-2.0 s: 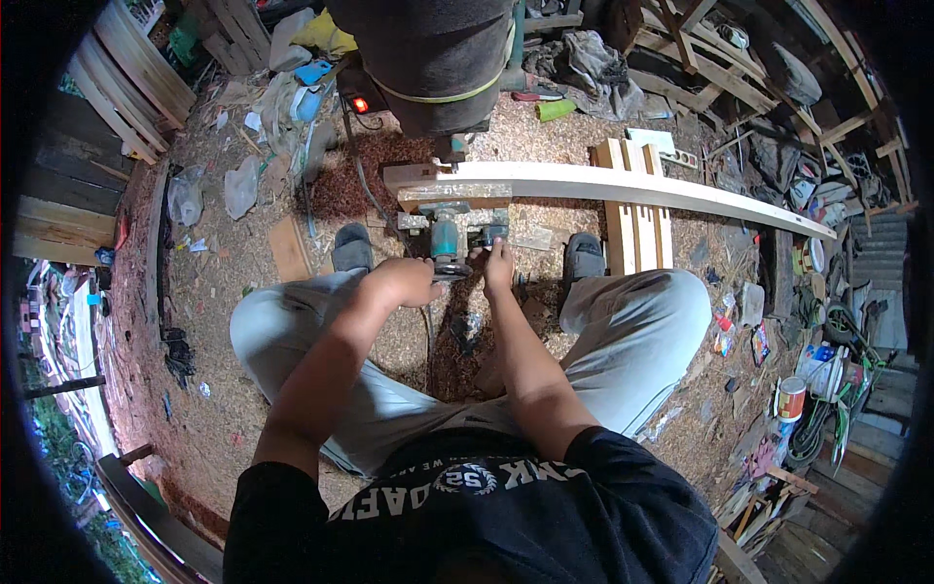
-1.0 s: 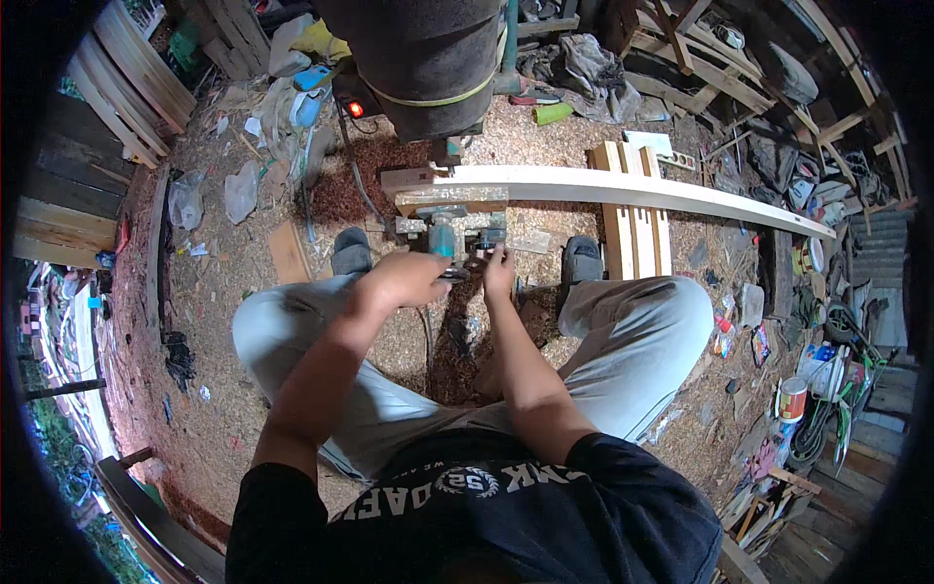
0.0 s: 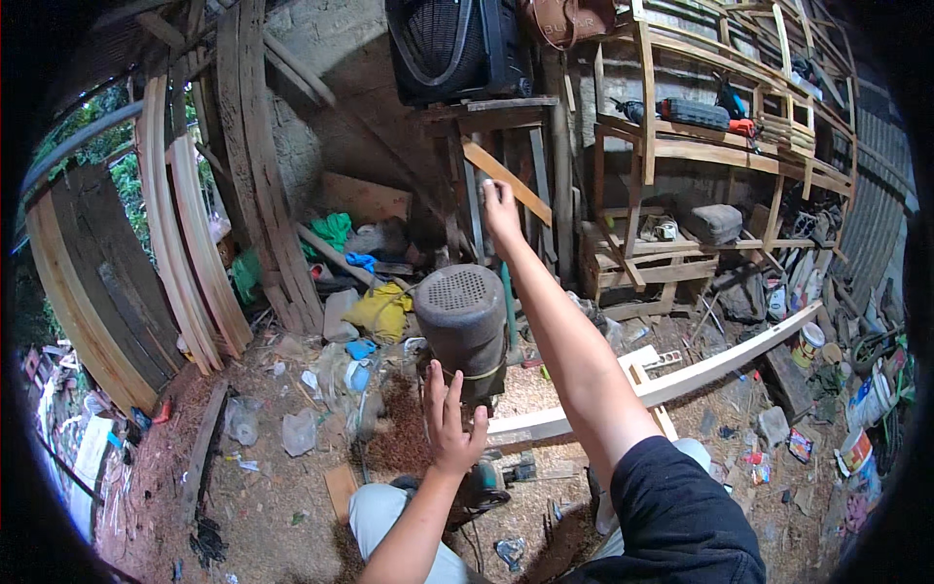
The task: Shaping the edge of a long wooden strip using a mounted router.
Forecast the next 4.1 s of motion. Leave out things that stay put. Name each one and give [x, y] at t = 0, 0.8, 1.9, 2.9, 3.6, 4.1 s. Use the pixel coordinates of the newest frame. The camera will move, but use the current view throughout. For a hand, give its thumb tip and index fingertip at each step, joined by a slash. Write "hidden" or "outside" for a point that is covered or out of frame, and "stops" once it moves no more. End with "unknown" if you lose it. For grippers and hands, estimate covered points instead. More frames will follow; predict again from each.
green feed lever with black grip: [504, 263] [511, 310] [517, 328] [525, 353] [532, 351] [527, 337]
left hand: [473, 409]/[452, 374] [471, 379]/[440, 331] [468, 394]/[439, 347] [461, 398]/[439, 353] [453, 432]/[455, 408] [460, 466]/[470, 452]
right hand: [479, 184]/[483, 185] [504, 227]/[500, 255] [523, 287]/[519, 309] [541, 370]/[539, 376] [526, 375]/[550, 335] [518, 375]/[533, 341]

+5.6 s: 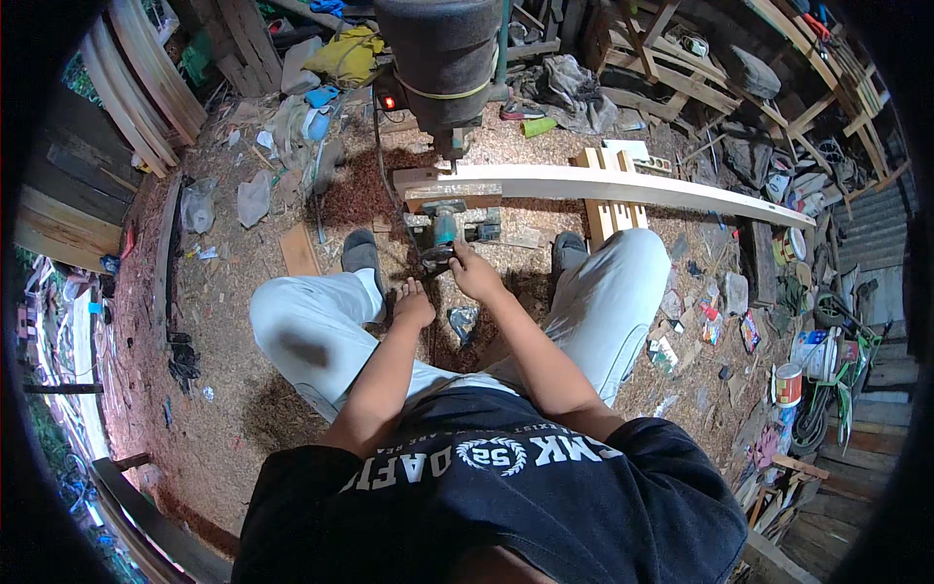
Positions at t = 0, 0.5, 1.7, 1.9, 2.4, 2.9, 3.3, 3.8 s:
green feed lever with black grip: [505, 36] [505, 36] [505, 36] [505, 36] [505, 36] outside outside [520, 35]
left hand: [425, 304]/[416, 281] [423, 305]/[414, 282] [422, 302]/[412, 284] [420, 302]/[408, 284] [434, 232]/[441, 208] [457, 163]/[448, 119] [439, 128]/[418, 80] [440, 124]/[412, 70]
right hand: [452, 260]/[455, 241] [451, 261]/[455, 242] [453, 263]/[458, 241] [450, 263]/[455, 240] [488, 184]/[484, 177] outside outside outside

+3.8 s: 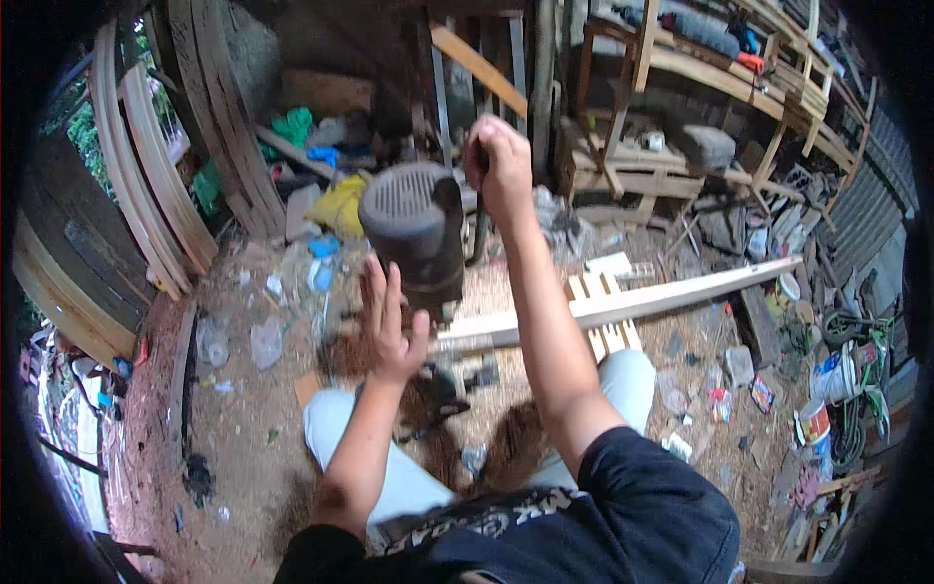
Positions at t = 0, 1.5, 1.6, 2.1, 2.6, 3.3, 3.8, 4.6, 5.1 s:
green feed lever with black grip: [480, 212] [485, 244] [487, 254] [498, 269] [507, 261] [505, 262] [506, 259] [501, 184] hidden
left hand: [423, 309]/[394, 262] [427, 297]/[395, 246] [424, 298]/[394, 246] [412, 294]/[396, 242] [397, 287]/[394, 238] [392, 293]/[385, 248] [397, 296]/[396, 254] [370, 309]/[370, 269] [316, 306]/[323, 271]
right hand: [483, 118]/[473, 146] [509, 228]/[494, 248] [512, 261]/[498, 272] [505, 253]/[506, 275] [504, 272]/[513, 280] [504, 274]/[512, 278] [494, 211]/[486, 239] [492, 149]/[481, 129] [454, 406]/[452, 400]

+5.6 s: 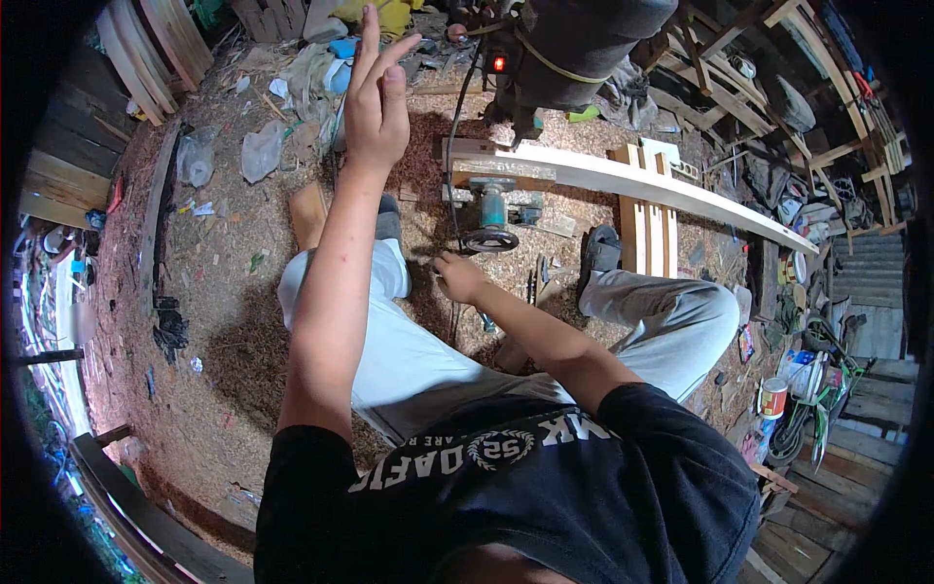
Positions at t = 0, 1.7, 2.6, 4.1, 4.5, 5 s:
green feed lever with black grip: hidden outside [721, 62] hidden hidden hidden
left hand: [395, 66]/[416, 36] [575, 40]/outside [555, 61]/outside [585, 146]/[597, 124] [610, 166]/[623, 141] [649, 146]/[659, 110]
right hand: [440, 281]/[436, 263] outside [720, 14]/outside [748, 47]/[693, 94] [720, 105]/[709, 103] [719, 120]/[688, 122]

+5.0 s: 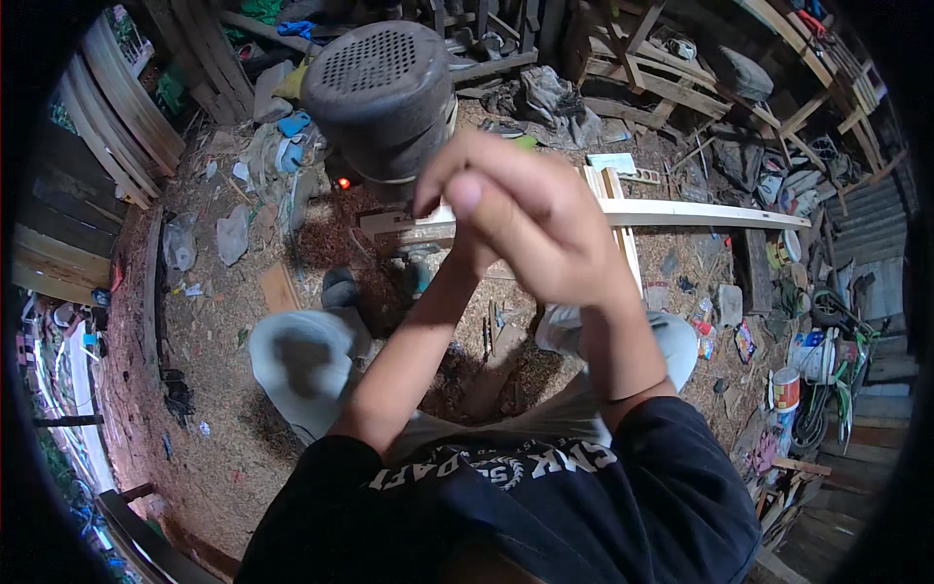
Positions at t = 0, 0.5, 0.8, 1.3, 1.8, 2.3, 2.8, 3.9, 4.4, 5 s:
green feed lever with black grip: hidden [504, 157] [510, 157] [502, 167] [504, 206] [499, 191] [510, 210] [500, 225] [507, 242] [503, 243]
left hand: [523, 192]/[517, 151] [483, 193]/[507, 131] [340, 174]/[353, 136] [369, 130]/[327, 70] [372, 135]/[331, 79] [347, 154]/[344, 115] [325, 156]/[355, 129] [349, 179]/[364, 130] [342, 169]/[373, 128] [353, 168]/[368, 120]
right hand: [456, 189]/[433, 202] [512, 167]/[542, 187] [516, 187]/[533, 195] [510, 188]/[530, 193] [510, 240]/[529, 255] [507, 215]/[529, 226] [517, 245]/[532, 266] [506, 268]/[523, 290] [503, 280]/[520, 302] [497, 288]/[518, 295]

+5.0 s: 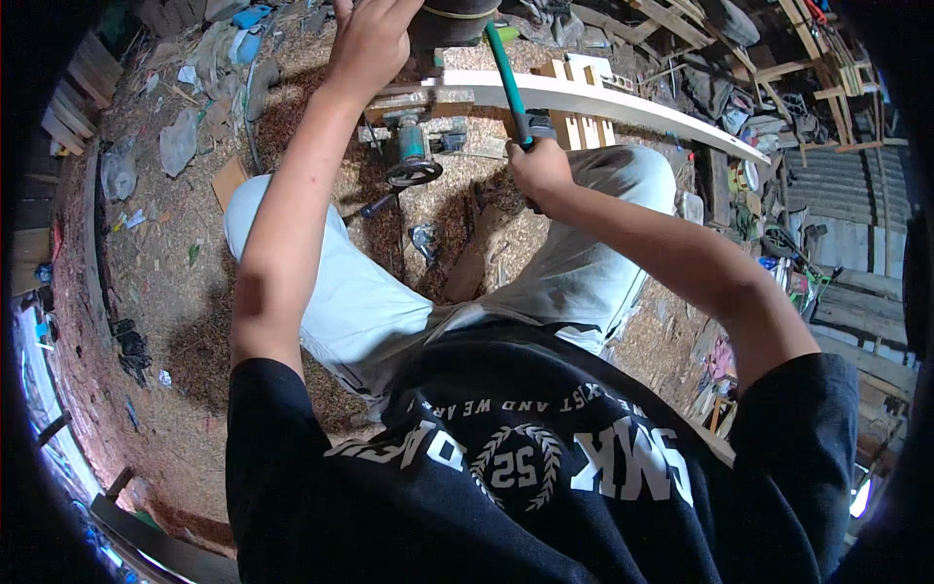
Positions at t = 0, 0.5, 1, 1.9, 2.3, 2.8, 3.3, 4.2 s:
green feed lever with black grip: [515, 105] [503, 104] [495, 120] [488, 116] [482, 117] [514, 93] [529, 82] [604, 6]
left hand: [392, 1]/outside [379, 6]/outside [379, 8]/outside [375, 25]/outside [370, 26]/outside [432, 7]/outside [430, 4]/outside outside
right hand: [510, 147]/[527, 158] [495, 144]/[507, 157] [485, 155]/[490, 166] [482, 163]/[488, 170] [470, 158]/[479, 179] [507, 125]/[529, 145] [618, 158]/[574, 140] [642, 65]/[596, 49]

